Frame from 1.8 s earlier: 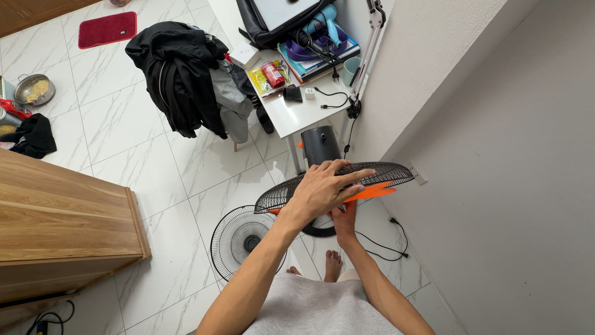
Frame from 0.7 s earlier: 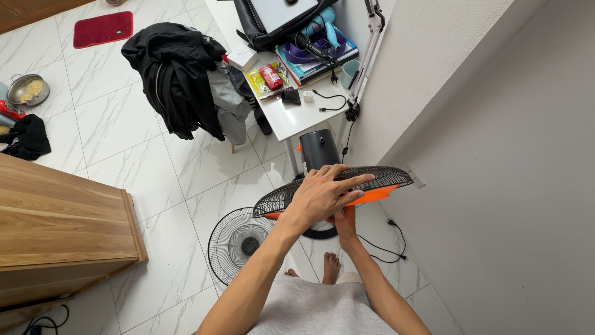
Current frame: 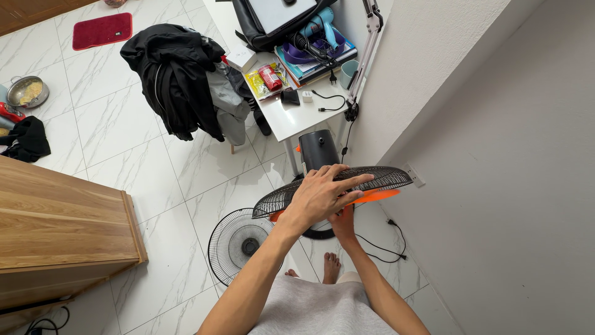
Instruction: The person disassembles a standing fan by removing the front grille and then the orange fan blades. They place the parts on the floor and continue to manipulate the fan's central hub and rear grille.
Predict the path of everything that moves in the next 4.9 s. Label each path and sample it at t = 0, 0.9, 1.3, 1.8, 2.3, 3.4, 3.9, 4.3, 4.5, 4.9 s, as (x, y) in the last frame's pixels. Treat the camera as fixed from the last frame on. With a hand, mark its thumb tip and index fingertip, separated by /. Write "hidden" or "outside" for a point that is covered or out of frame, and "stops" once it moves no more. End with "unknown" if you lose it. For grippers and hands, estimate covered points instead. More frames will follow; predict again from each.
right hand: (325, 204)/(331, 189) (335, 198)/(335, 192) (331, 200)/(332, 194) (339, 197)/(334, 194) (339, 198)/(335, 193) (326, 208)/(335, 194) (324, 208)/(333, 193) (337, 201)/(335, 196) (328, 207)/(336, 194) (334, 203)/(335, 198)

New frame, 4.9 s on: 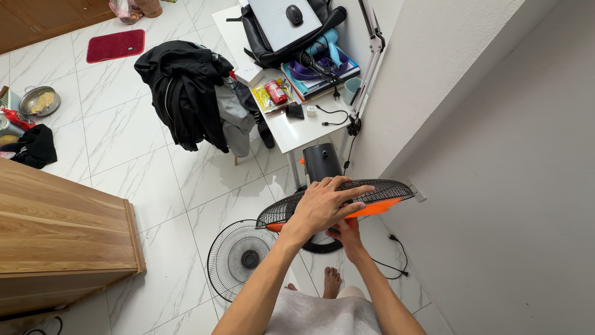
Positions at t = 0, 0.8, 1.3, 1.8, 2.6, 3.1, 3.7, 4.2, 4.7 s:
right hand: (336, 213)/(336, 208) (340, 213)/(342, 207) (326, 219)/(341, 203) (320, 228)/(338, 208) (322, 221)/(344, 203) stops

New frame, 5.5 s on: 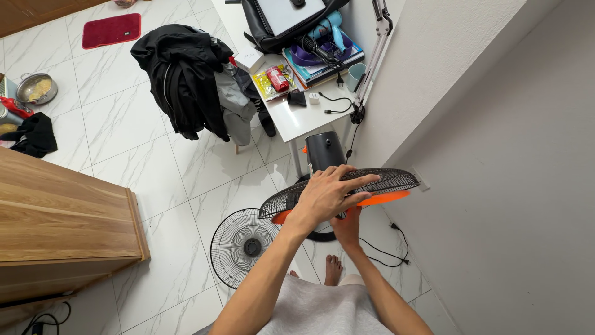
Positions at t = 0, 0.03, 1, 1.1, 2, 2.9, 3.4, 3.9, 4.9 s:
right hand: (326, 209)/(348, 192) (325, 210)/(346, 193) (323, 210)/(345, 191) (330, 206)/(338, 198) (324, 210)/(343, 194) (334, 204)/(339, 196) (340, 202)/(344, 194) (341, 201)/(343, 194) (328, 208)/(339, 195)

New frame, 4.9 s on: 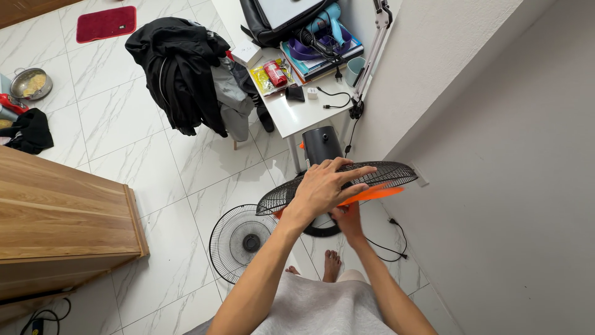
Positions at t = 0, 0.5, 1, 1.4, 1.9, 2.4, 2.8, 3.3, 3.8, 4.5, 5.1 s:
orange five-blade fan propeller: (339, 200) (339, 199) (341, 199) (341, 200) (344, 211) (340, 221) (335, 236) (302, 255) (265, 268) (250, 279) (260, 275)
left hand: (365, 189)/(372, 169) (366, 190)/(373, 168) (368, 190)/(374, 168) (368, 190)/(373, 169) (366, 192)/(372, 170) (366, 194)/(371, 170) (318, 218)/(311, 206) (245, 281)/(245, 270) (197, 330)/(196, 322) (222, 328)/(224, 328) (251, 301)/(256, 299)
right hand: (327, 204)/(338, 191) (323, 204)/(343, 187) (323, 206)/(345, 187) (322, 211)/(344, 190) (323, 218)/(337, 204) (325, 227)/(341, 213) (324, 239)/(336, 229) (288, 263)/(301, 246) (242, 287)/(241, 259) (236, 285)/(234, 272) (231, 270)/(230, 261)

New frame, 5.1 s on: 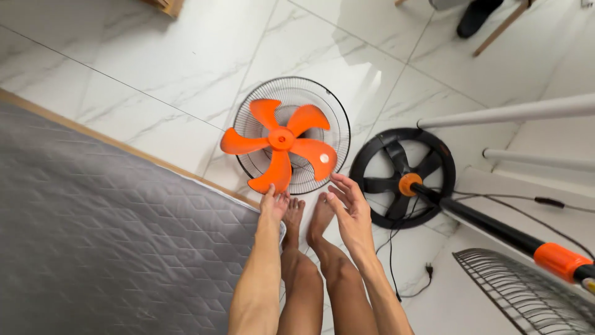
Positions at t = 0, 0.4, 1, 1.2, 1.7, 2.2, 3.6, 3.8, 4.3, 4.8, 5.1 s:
orange five-blade fan propeller: (281, 140) (275, 135) (286, 121) stops
left hand: (271, 180)/(276, 181) (268, 173)/(279, 178) (329, 185)/(333, 171) (385, 241)/(390, 216) outside outside outside outside outside outside outside
right hand: (329, 196)/(333, 177) (342, 206)/(344, 189) (379, 249)/(382, 222) (439, 314)/(432, 274) outside outside outside outside outside outside outside

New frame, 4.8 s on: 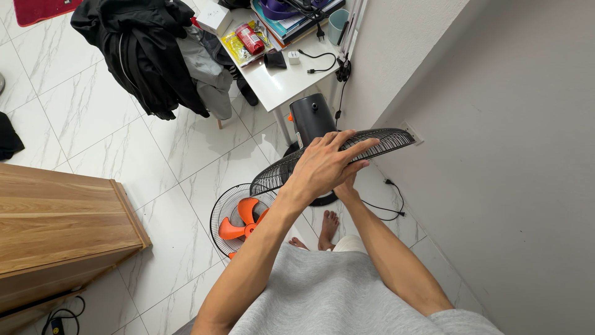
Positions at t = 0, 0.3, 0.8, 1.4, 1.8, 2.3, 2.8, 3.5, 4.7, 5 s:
right hand: (324, 160)/(331, 144) (322, 166)/(329, 148) (326, 161)/(332, 147) (320, 162)/(331, 147) (332, 150)/(327, 144) (321, 159)/(322, 150) (323, 159)/(327, 146) (337, 156)/(329, 152) (336, 158)/(324, 156) (336, 158)/(325, 155)

